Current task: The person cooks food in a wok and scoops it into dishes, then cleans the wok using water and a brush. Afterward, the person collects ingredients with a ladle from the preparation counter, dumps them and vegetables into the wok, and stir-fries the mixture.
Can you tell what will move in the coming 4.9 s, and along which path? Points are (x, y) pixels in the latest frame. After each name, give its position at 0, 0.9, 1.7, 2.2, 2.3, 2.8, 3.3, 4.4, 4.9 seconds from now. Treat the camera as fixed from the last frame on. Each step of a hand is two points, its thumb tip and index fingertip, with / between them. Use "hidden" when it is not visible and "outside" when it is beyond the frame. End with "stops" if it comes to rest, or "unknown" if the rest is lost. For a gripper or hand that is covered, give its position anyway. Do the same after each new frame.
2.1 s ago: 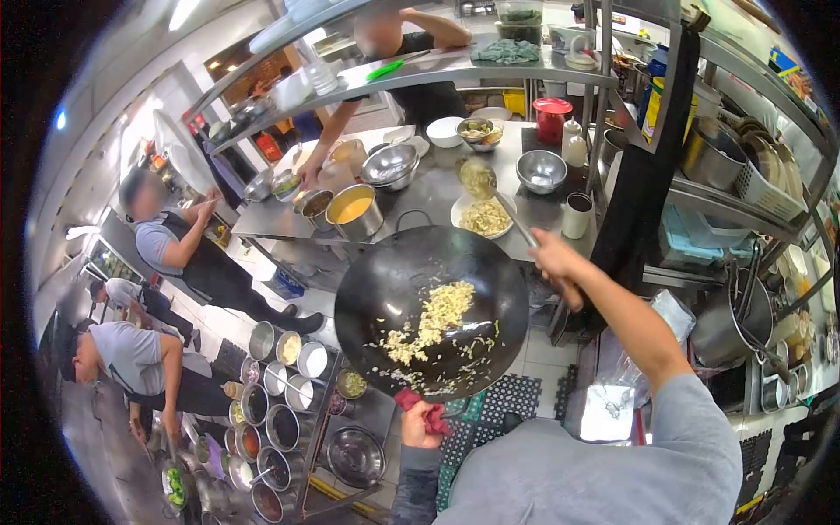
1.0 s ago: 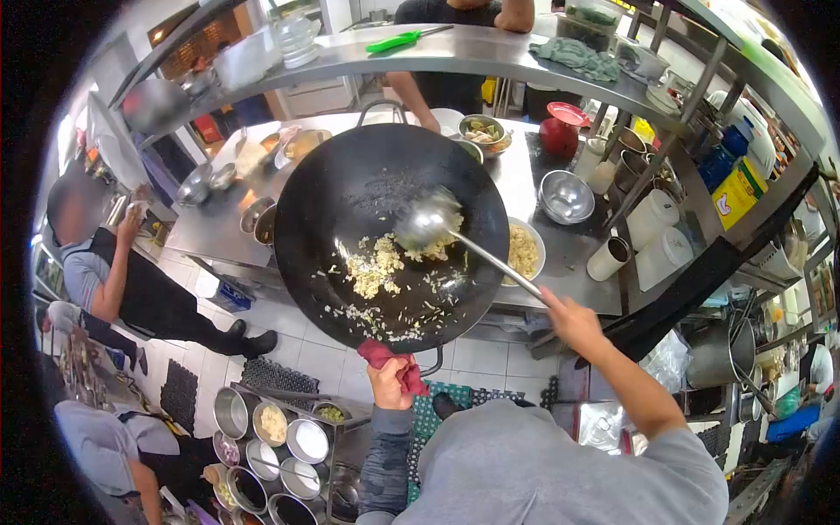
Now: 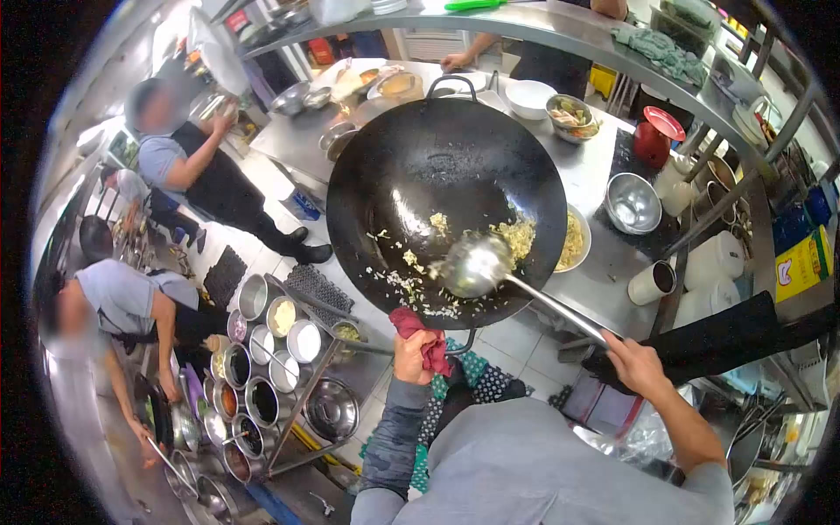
black wok: (446, 214) (440, 161) (438, 154) (462, 167) (462, 168) (459, 179) (442, 166) outside outside
long steel ladle: (545, 301) (618, 251) (600, 280) (512, 221) (534, 240) (545, 278) (594, 274) (332, 519) outside
red cloth: (420, 337) (454, 263) (443, 252) (441, 284) (438, 285) (424, 288) (423, 268) outside outside
left hand: (433, 334)/(428, 326) (461, 255)/(459, 256) (450, 243)/(448, 242) (449, 281)/(446, 277) (446, 281)/(441, 276) (432, 283)/(430, 283) (430, 256)/(433, 251) outside outside
right hand: (605, 353)/(601, 326) (674, 322)/(671, 292) (631, 350)/(633, 328) (564, 301)/(565, 275) (585, 315)/(584, 291) (597, 344)/(596, 319) (639, 344)/(634, 315) (388, 506)/(385, 499) outside

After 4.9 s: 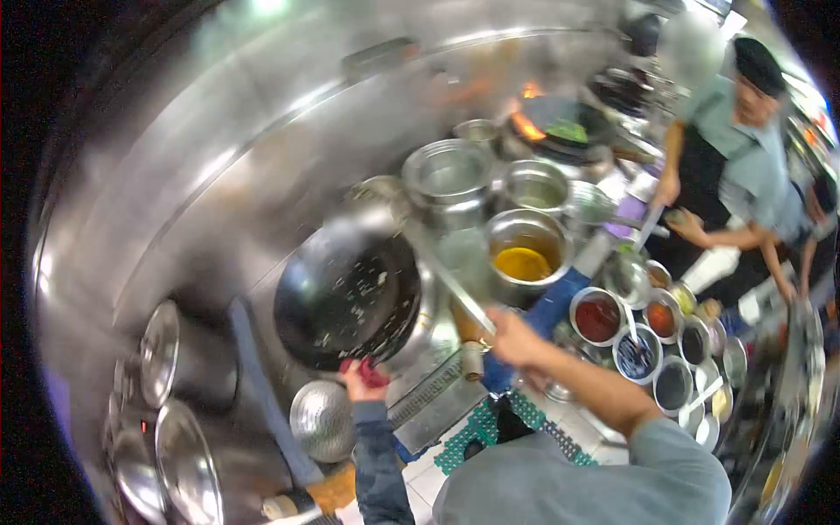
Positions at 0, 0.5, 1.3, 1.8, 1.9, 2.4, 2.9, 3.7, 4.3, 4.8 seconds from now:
long steel ladle: (446, 278) (462, 222) (478, 165) (439, 234) (435, 256) (402, 263) (465, 178) (464, 170) (355, 286) (399, 273)
red cloth: (366, 373) (426, 454) (387, 349) (372, 363) (387, 384) (432, 407) (431, 418) stops
perforated steel skimmer: (323, 420) (323, 420) (323, 420) (323, 420) (323, 420) (323, 420) (330, 426) (274, 364) (315, 278) (285, 283)
left hand: (356, 358)/(363, 360) (413, 444)/(423, 439) (393, 346)/(379, 340) (378, 366)/(362, 352) (392, 385)/(378, 374) (433, 409)/(414, 404) (378, 485)/(369, 480) (327, 441)/(312, 425) (323, 304)/(327, 315) (265, 390)/(246, 350)
right hand: (479, 336)/(479, 324) (393, 209)/(395, 214) (487, 175)/(489, 181) (498, 248)/(472, 257) (497, 270)/(471, 279) (451, 300)/(445, 284) (472, 174)/(476, 175) (482, 167)/(477, 174) (380, 298)/(380, 304) (449, 313)/(440, 287)

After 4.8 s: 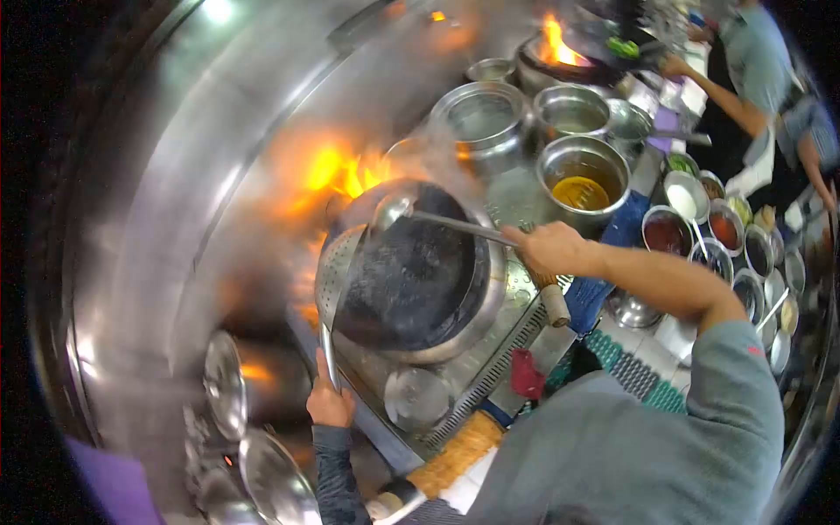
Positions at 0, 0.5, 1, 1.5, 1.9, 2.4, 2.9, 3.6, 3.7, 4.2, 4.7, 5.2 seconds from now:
long steel ladle: (465, 227) (495, 226) (342, 339) (343, 344) (365, 402) (353, 370) (370, 332) (368, 331) (371, 337) (387, 363) (390, 372) (401, 363)
perforated steel skimmer: (339, 273) (413, 399) stops
bamboo wok brush: (546, 289) (546, 289) (538, 274) (551, 238) (415, 268) (419, 266) (413, 247) (411, 239) (419, 275) (392, 236) (427, 256) (418, 260)
left hand: (347, 391)/(316, 355) (450, 470)/(428, 459) (399, 425)/(396, 432) (334, 406)/(328, 389) (377, 418)/(370, 421) (363, 400)/(355, 402) (334, 373)/(323, 367) (338, 380)/(317, 372) (337, 379)/(318, 374) (363, 433)/(362, 448) (404, 445)/(402, 460) (430, 439)/(455, 448)
right hand: (528, 257)/(511, 231) (510, 318)/(517, 317) (534, 308)/(541, 266) (570, 284)/(568, 251) (432, 245)/(421, 239) (426, 243)/(418, 242) (438, 234)/(434, 232) (445, 238)/(440, 236) (451, 254)/(449, 252) (414, 232)/(408, 231) (450, 240)/(443, 241) (428, 251)/(430, 258)

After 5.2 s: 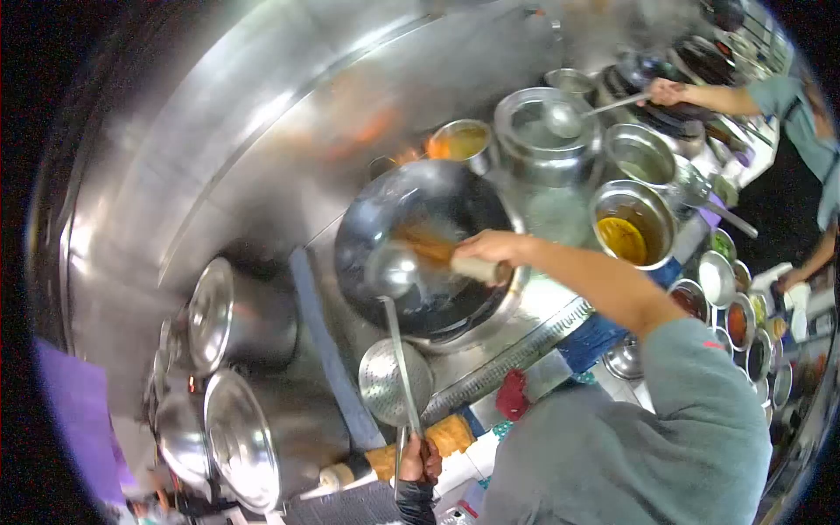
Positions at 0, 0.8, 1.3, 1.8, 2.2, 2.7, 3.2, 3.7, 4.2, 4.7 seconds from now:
black wok: (425, 249) (425, 249) (425, 249) (425, 249) (425, 249) (425, 249) (425, 250) (417, 267) (411, 274) (443, 233)
long steel ladle: (399, 349) (578, 267) stops
red cloth: (512, 395) (512, 395) (496, 394) (422, 432) (416, 454) (428, 410) (443, 351) (403, 378) (344, 370) (382, 321)
bamboo wok brush: (449, 255) (502, 253) (393, 290) (396, 225) (383, 245) (385, 233) (545, 267) (570, 303) (431, 354) (442, 306)
left hand: (407, 434)/(427, 449) (588, 336)/(569, 325) (502, 395)/(492, 388) (423, 425)/(415, 409) (419, 450)/(414, 435) (429, 400)/(426, 388) (417, 339)/(438, 338) (417, 378)/(411, 372) (345, 362)/(345, 370) (388, 335)/(367, 330)
right hand: (465, 252)/(463, 258) (560, 292)/(549, 254) (422, 289)/(427, 284) (416, 232)/(421, 220) (395, 263)/(403, 256) (404, 240)/(405, 232) (575, 305)/(575, 276) (581, 361)/(589, 318) (467, 395)/(472, 358) (458, 329)/(450, 312)

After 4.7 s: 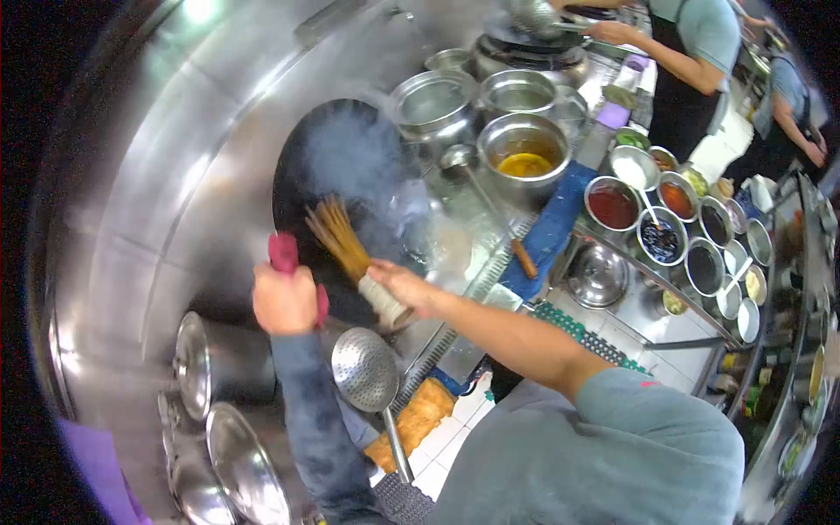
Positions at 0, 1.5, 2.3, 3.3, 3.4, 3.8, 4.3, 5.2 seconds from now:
black wok: (349, 210) (336, 250) (343, 248) (345, 240) (349, 244) (376, 278) (358, 253) (358, 252)
long steel ladle: (491, 206) (491, 206) (491, 206) (491, 206) (491, 206) (491, 206) (489, 185) (578, 139)
red cloth: (291, 266) (396, 299) (403, 272) (401, 279) (401, 289) (416, 350) (405, 319) (396, 318)
bamboo wok brush: (354, 260) (322, 164) (358, 243) (362, 142) (383, 119) (489, 243) stops
left hand: (299, 277)/(284, 280) (390, 293)/(373, 295) (403, 276)/(382, 273) (407, 276)/(387, 277) (410, 284)/(391, 286) (424, 335)/(404, 332) (418, 315)/(398, 316) (410, 306)/(391, 305)
right hand: (371, 272)/(368, 267) (341, 177)/(344, 169) (368, 229)/(367, 225) (399, 158)/(391, 151) (409, 142)/(406, 124) (500, 240)/(506, 223) (524, 232)/(520, 223) (614, 163)/(613, 168)

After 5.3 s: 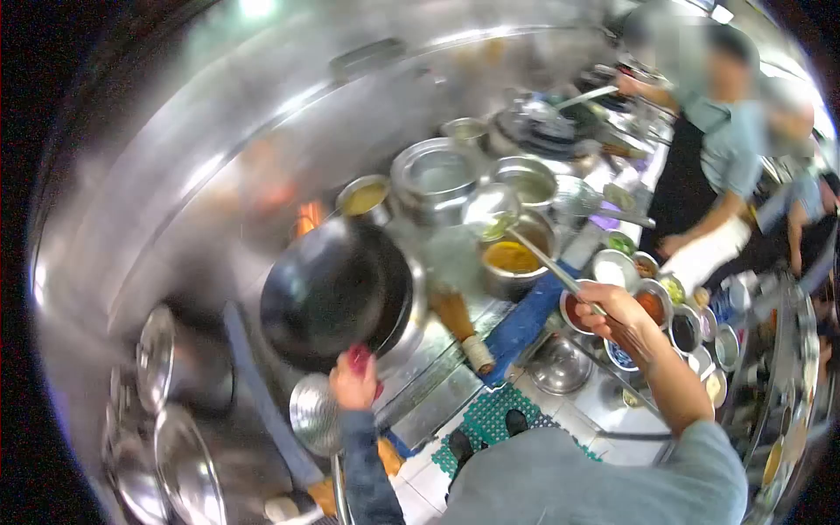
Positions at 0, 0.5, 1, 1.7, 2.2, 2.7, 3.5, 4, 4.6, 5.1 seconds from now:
long steel ladle: (542, 259) (375, 286) (484, 371) outside outside outside (579, 284) (552, 269) (366, 299) (369, 320)
red cloth: (360, 361) (378, 442) hidden hidden hidden hidden (372, 452) (372, 450) (415, 464) (421, 471)
left hand: (371, 359)/(354, 356) (382, 440)/(364, 439) (382, 465)/(416, 429) unknown
right hand: (581, 293)/(576, 294) (409, 325)/(403, 307) (511, 453)/(506, 414) outside outside outside (596, 328)/(597, 319) (583, 288)/(582, 297) (396, 299)/(408, 304) (387, 326)/(394, 329)

